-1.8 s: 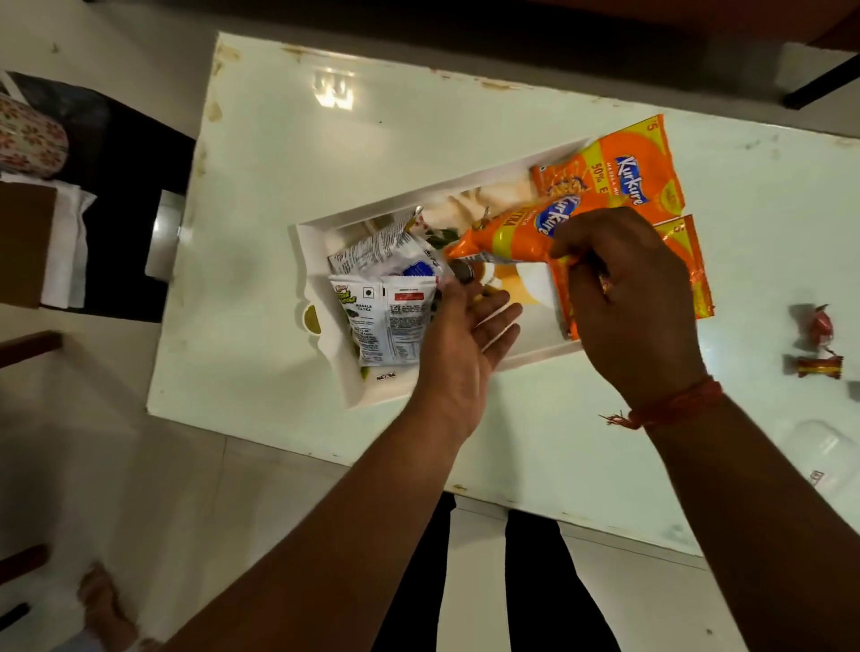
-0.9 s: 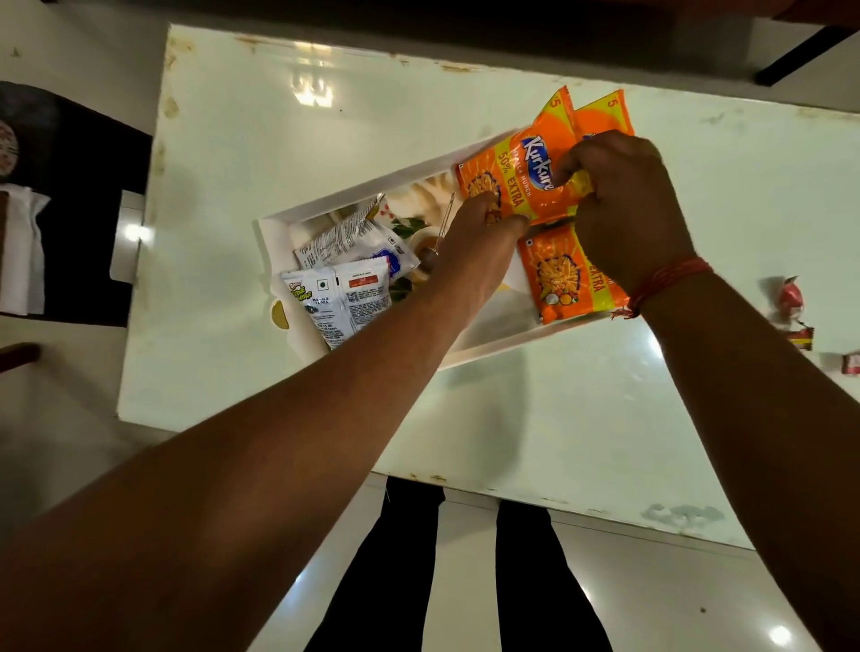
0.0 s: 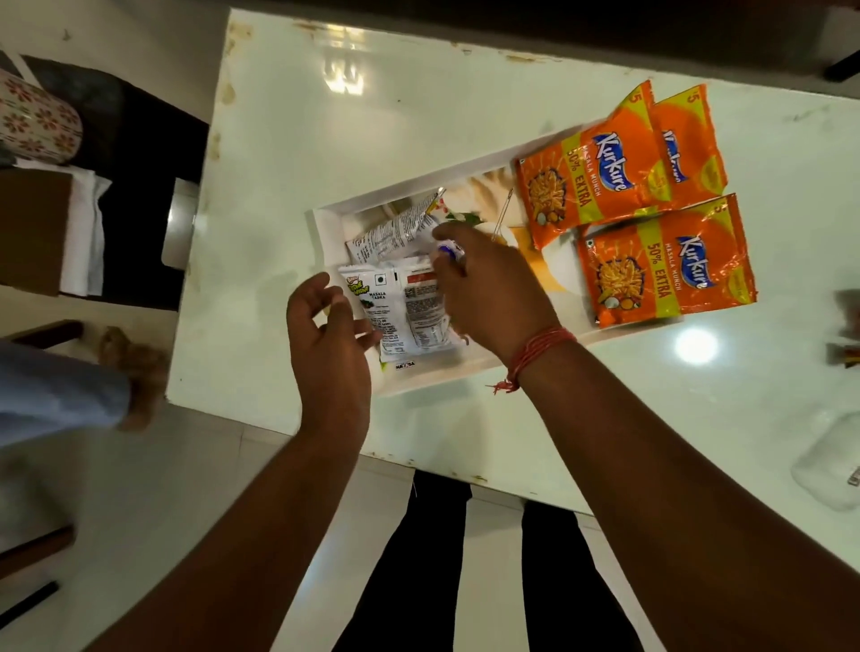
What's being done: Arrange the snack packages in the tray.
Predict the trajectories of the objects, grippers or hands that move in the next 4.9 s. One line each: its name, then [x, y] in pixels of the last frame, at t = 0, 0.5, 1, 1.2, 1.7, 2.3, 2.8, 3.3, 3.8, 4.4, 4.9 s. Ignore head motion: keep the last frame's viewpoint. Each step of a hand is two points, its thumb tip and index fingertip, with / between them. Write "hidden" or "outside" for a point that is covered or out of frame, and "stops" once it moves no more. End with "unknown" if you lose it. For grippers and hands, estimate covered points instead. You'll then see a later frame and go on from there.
orange Kurkure snack packet: [400, 234] [414, 205] [563, 271] [584, 279] [594, 300] [622, 278] [612, 289] stops
pink Tedhe Medhe snack packet: [400, 309] [396, 298] [395, 282] [395, 282] [395, 282] [395, 282] [395, 282] [399, 283] [436, 270] [521, 233] [560, 227]
left hand: [338, 299]/[331, 279] [340, 280]/[335, 262] [479, 270]/[498, 287] [507, 294]/[515, 298] [525, 310]/[529, 311] [564, 309]/[552, 298] [576, 295]/[560, 264] [378, 303]/[354, 278] [362, 265]/[375, 253] [506, 271]/[494, 259] [536, 256]/[541, 230]
right hand: [436, 256]/[428, 234] [455, 191]/[452, 192] [656, 272]/[623, 251] [671, 274]/[656, 260] [668, 292]/[670, 285] [696, 246]/[694, 241] [722, 237]/[728, 219] [426, 223]/[442, 207] [497, 263]/[480, 264] [577, 223]/[590, 181] [623, 202]/[623, 166]

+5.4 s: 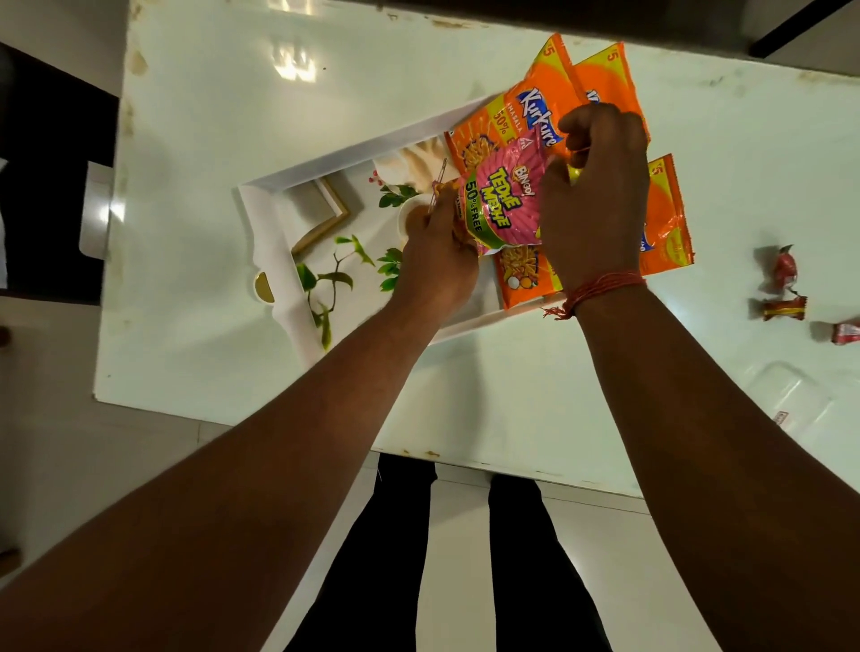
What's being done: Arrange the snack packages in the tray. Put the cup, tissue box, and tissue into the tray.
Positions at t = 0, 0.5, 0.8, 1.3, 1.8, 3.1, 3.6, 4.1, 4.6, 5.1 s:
white floral mug: hidden hidden outside outside outside [206, 110] [392, 189] [403, 181] [407, 176] [407, 174]
white floral mug: outside outside outside outside outside [333, 250] [411, 287] [413, 289] [415, 287] [418, 284]
left hand: [474, 241]/[460, 187] [367, 255]/[350, 203] [325, 283]/[299, 217] [135, 233]/[92, 150] outside [181, 161]/[198, 85] [353, 220]/[408, 185] [367, 219]/[421, 175] [367, 222]/[423, 175] [371, 226]/[426, 172]
right hand: [555, 156]/[562, 127] [384, 245]/[411, 185] [353, 266]/[387, 184] [161, 236]/[208, 144] outside [211, 260]/[252, 182] [356, 302]/[413, 222] [354, 298]/[428, 231] stops

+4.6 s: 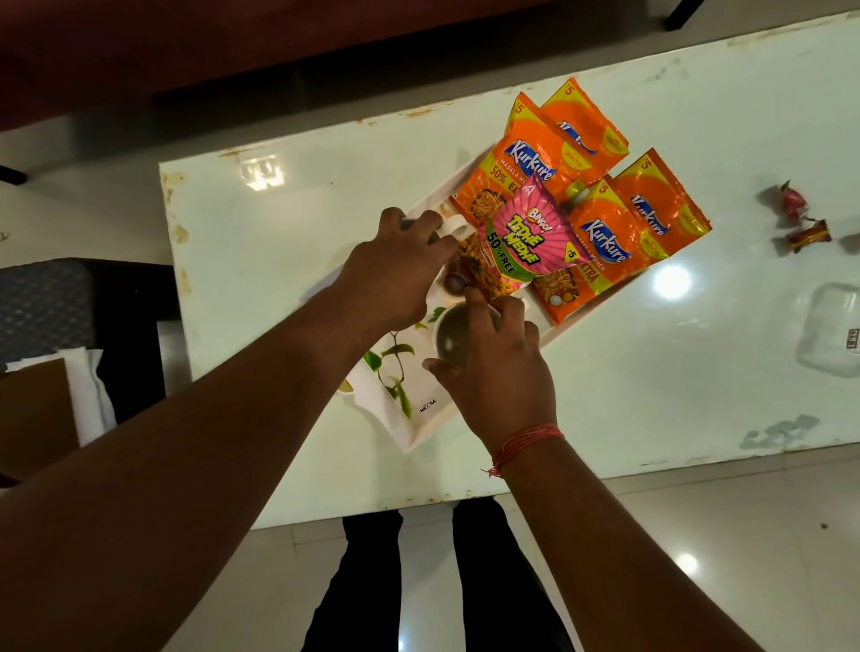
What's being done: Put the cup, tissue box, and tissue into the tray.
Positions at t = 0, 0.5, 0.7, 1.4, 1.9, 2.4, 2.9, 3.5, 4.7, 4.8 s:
brown wooden tissue holder: [35, 419] [35, 419] [35, 419] [35, 419] [34, 419] [165, 406] [369, 347] stops
stack of white tissues: [89, 395] [89, 395] [89, 395] [89, 395] [89, 395] [89, 395] [89, 395] [89, 395] [70, 404] [68, 404]
left hand: [413, 297]/[447, 241] [416, 298]/[449, 238] [425, 301]/[458, 222] [40, 403]/[28, 346] outside [16, 423]/[88, 386] [301, 352]/[341, 337] [324, 349]/[356, 331] [21, 448]/[37, 432] [20, 449]/[36, 433]
right hand: [427, 363]/[472, 287] [426, 364]/[470, 289] [428, 375]/[470, 284] [61, 427]/[106, 358] outside [132, 451]/[65, 415] [356, 395]/[361, 357] [364, 380]/[382, 315] [54, 410]/[81, 404] [59, 409]/[74, 404]

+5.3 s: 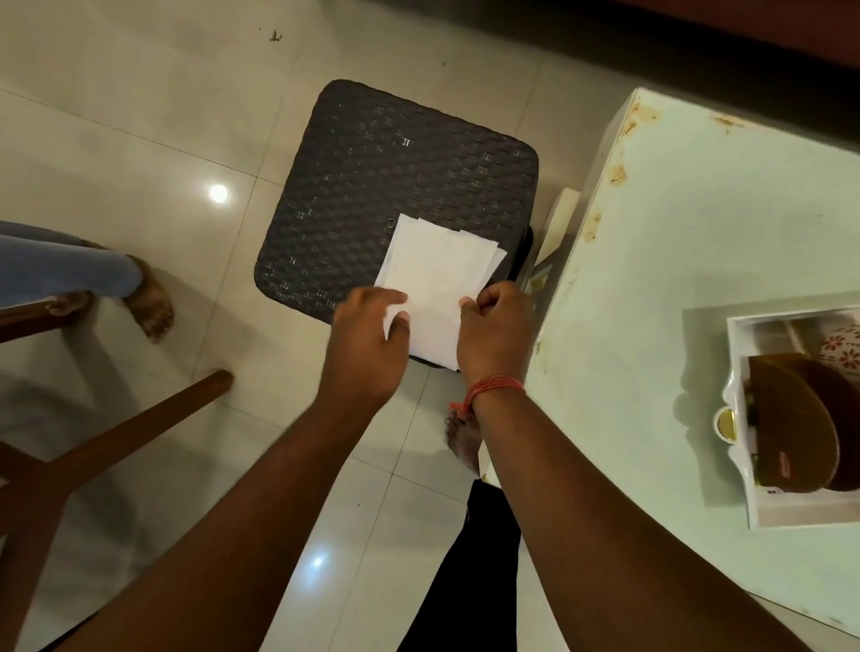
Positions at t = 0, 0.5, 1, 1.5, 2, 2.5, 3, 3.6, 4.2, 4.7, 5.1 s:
stack of white tissues: [435, 285] [469, 301] [680, 446] outside outside [855, 549] [825, 499] [823, 511] [834, 459] [807, 438] [795, 426]
left hand: [403, 309]/[399, 291] [442, 325]/[432, 311] [662, 411]/[664, 401] outside/[830, 483] outside/[835, 502] [848, 539]/[844, 517] [832, 513]/[829, 505] outside/[801, 452] outside [843, 375]/[824, 361] outside/[810, 367]
right hand: [468, 291]/[476, 296] [495, 298]/[506, 293] [716, 448]/[707, 412] outside outside outside [838, 588]/outside outside outside/[856, 518] [848, 498]/[850, 503] outside

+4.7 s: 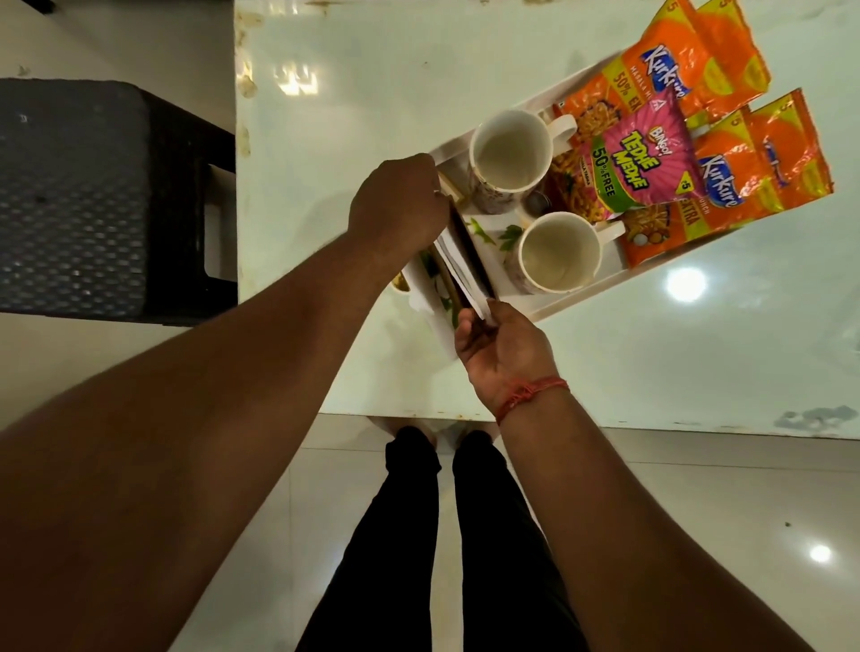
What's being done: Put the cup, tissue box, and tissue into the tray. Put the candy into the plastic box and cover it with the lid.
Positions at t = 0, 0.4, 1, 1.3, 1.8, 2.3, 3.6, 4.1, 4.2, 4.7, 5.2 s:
white printed serving tray: [554, 199] [554, 199] [554, 199] [554, 199] [556, 200] [597, 170] [604, 178] stops
left hand: [431, 195]/[430, 190] [415, 206]/[392, 197] [404, 229]/[368, 240] [392, 233]/[389, 255] [375, 224]/[398, 252] [402, 108]/[419, 164] [795, 211]/[763, 114] outside outside outside outside
right hand: [482, 304]/[477, 307] [545, 329]/[545, 329] [789, 52]/[806, 46] outside/[770, 84] outside/[765, 77] outside/[809, 120] [858, 234]/outside outside outside outside outside

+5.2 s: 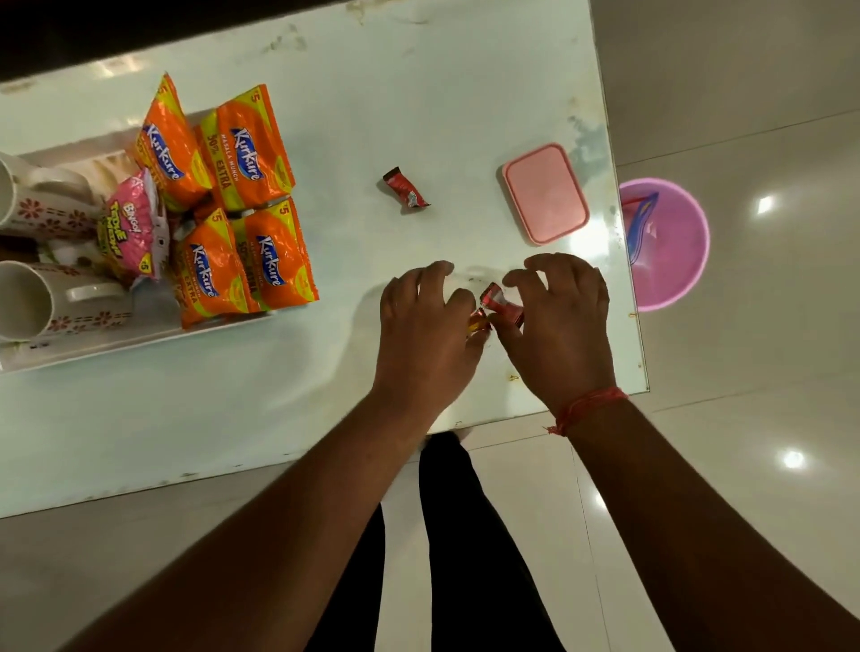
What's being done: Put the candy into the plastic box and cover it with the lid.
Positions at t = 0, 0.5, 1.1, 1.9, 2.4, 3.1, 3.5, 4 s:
red wrapped candy: [501, 304] [473, 298] [473, 298] [473, 298] hidden hidden hidden hidden
red wrapped candy: [404, 190] [401, 186] [490, 283] [497, 302] hidden hidden hidden hidden
clear plastic box: [486, 329] [486, 329] [486, 329] [486, 329] [486, 329] [480, 321] [485, 320] [395, 197]
pink plastic lid: [546, 194] [546, 194] [546, 194] [524, 215] [487, 320] [488, 314] [488, 314] [388, 188]
left hand: [485, 330]/[463, 300] [427, 259]/[384, 199] [447, 289]/[412, 222] [441, 245]/[430, 210] [452, 283]/[456, 268] [462, 298]/[469, 258] [456, 296]/[453, 272] [374, 212]/[364, 180]
right hand: [502, 310]/[516, 282] [405, 193]/[433, 176] [491, 281]/[515, 286] [497, 231]/[536, 205] [523, 324]/[502, 319] [507, 316]/[537, 277] [515, 315]/[546, 276] [423, 210]/[422, 163]

